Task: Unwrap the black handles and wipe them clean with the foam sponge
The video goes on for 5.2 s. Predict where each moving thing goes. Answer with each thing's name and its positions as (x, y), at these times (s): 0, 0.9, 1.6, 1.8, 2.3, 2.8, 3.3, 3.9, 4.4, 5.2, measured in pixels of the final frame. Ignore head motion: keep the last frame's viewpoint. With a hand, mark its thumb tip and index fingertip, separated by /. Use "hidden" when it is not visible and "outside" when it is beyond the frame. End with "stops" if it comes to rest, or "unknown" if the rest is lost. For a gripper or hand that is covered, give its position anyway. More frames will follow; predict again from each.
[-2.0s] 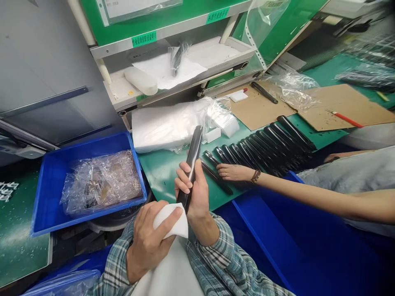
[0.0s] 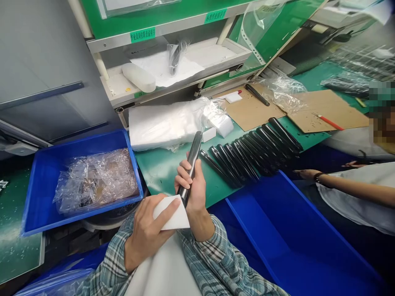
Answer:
white foam sponge: (172, 213) (152, 203) (173, 214) (176, 214) (170, 215) (171, 218) (170, 219) (166, 212) (181, 217) (159, 209)
glossy black handle: (190, 169) (191, 163) (187, 166) (185, 165) (185, 166) (192, 168) (190, 170) (195, 167) (200, 163) (189, 169)
left hand: (172, 216)/(179, 200) (145, 196)/(157, 182) (172, 218)/(185, 205) (173, 221)/(187, 207) (172, 222)/(182, 207) (173, 224)/(183, 208) (172, 227)/(177, 207) (164, 228)/(172, 206) (177, 228)/(188, 209) (153, 220)/(163, 203)
right hand: (196, 153)/(193, 161) (196, 151)/(192, 157) (192, 154)/(185, 167) (191, 153)/(186, 166) (193, 155)/(191, 164) (195, 156)/(192, 165) (197, 154)/(195, 168) (204, 150)/(201, 166) (210, 155)/(203, 165) (195, 153)/(194, 166)

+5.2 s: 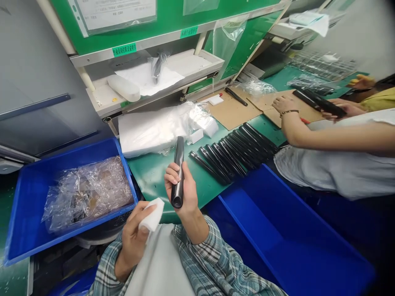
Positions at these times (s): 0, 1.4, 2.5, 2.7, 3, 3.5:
white foam sponge: (152, 215) (142, 207) (147, 192) (149, 183) (147, 182) (143, 179)
glossy black handle: (178, 172) (173, 181) (167, 188) (163, 194) (165, 194) (160, 196)
left hand: (147, 227)/(156, 208) (143, 214)/(141, 198) (151, 201)/(152, 184) (154, 194)/(158, 178) (150, 193)/(158, 177) (149, 198)/(158, 180)
right hand: (182, 156)/(183, 169) (177, 175)/(167, 171) (167, 180)/(163, 164) (162, 190)/(159, 170) (162, 191)/(159, 171) (160, 198)/(154, 177)

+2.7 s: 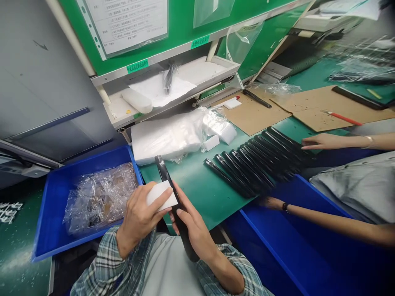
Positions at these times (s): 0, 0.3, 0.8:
right hand: (175, 203)/(172, 181) (175, 205)/(172, 182) (173, 212)/(166, 189)

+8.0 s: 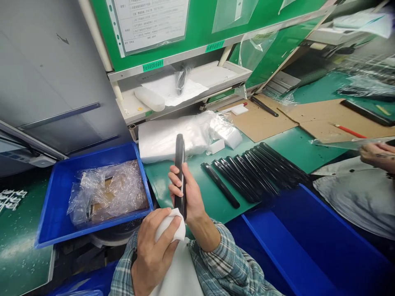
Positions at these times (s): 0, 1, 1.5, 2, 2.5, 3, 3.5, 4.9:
white foam sponge: (172, 226) (174, 227) (161, 225) (179, 227) (170, 231) (176, 231) (175, 231) (169, 234)
glossy black handle: (180, 176) (182, 179) (186, 180) (193, 177) (197, 178) (191, 180) (189, 181) (195, 183)
left hand: (172, 234)/(180, 219) (175, 235)/(182, 219) (167, 235)/(158, 211) (177, 226)/(186, 214) (172, 241)/(176, 216) (176, 231)/(186, 214) (176, 235)/(186, 218) (172, 235)/(176, 218)
right hand: (179, 159)/(176, 171) (186, 160)/(183, 171) (186, 163)/(184, 163) (197, 162)/(193, 167) (203, 162)/(199, 163) (196, 165)/(191, 172) (194, 165)/(191, 171) (198, 166)/(195, 164)

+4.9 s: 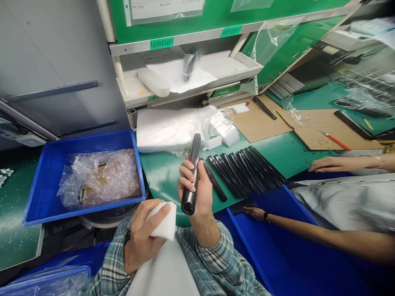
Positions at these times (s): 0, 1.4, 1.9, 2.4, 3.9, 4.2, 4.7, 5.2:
white foam sponge: (162, 220) (183, 236) (170, 219) (168, 216) (168, 211) (167, 218) (169, 209) (134, 198)
glossy black handle: (192, 173) (206, 163) (194, 169) (188, 168) (183, 169) (192, 172) (183, 167) (188, 173)
left hand: (164, 221)/(171, 205) (181, 234)/(190, 217) (173, 219)/(180, 204) (169, 222)/(180, 206) (170, 223)/(178, 206) (166, 220)/(179, 208) (171, 220)/(177, 200) (139, 198)/(138, 186)
right hand: (197, 157)/(194, 155) (218, 156)/(207, 155) (201, 156)/(196, 157) (195, 156)/(190, 160) (191, 156)/(186, 162) (199, 155)/(191, 167) (192, 158)/(186, 160) (193, 161)/(183, 162)

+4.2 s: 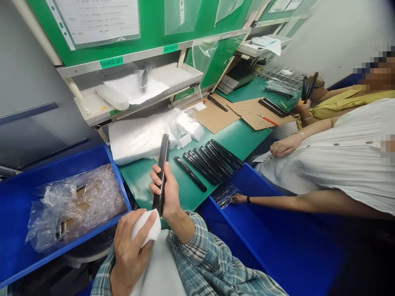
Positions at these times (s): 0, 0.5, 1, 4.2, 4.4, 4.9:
white foam sponge: (147, 227) (147, 217) (118, 215) hidden (190, 129) (158, 225)
glossy black handle: (161, 175) (154, 172) (162, 176) (249, 197) (243, 188) (176, 178)
left hand: (147, 230)/(156, 213) (150, 227)/(154, 206) (122, 215)/(120, 202) (204, 118)/(197, 111) (198, 132)/(190, 122) (165, 233)/(162, 217)
right hand: (162, 159)/(160, 171) (159, 163)/(157, 165) (164, 164)/(156, 167) (250, 193)/(234, 186) (244, 176)/(232, 170) (178, 165)/(174, 168)

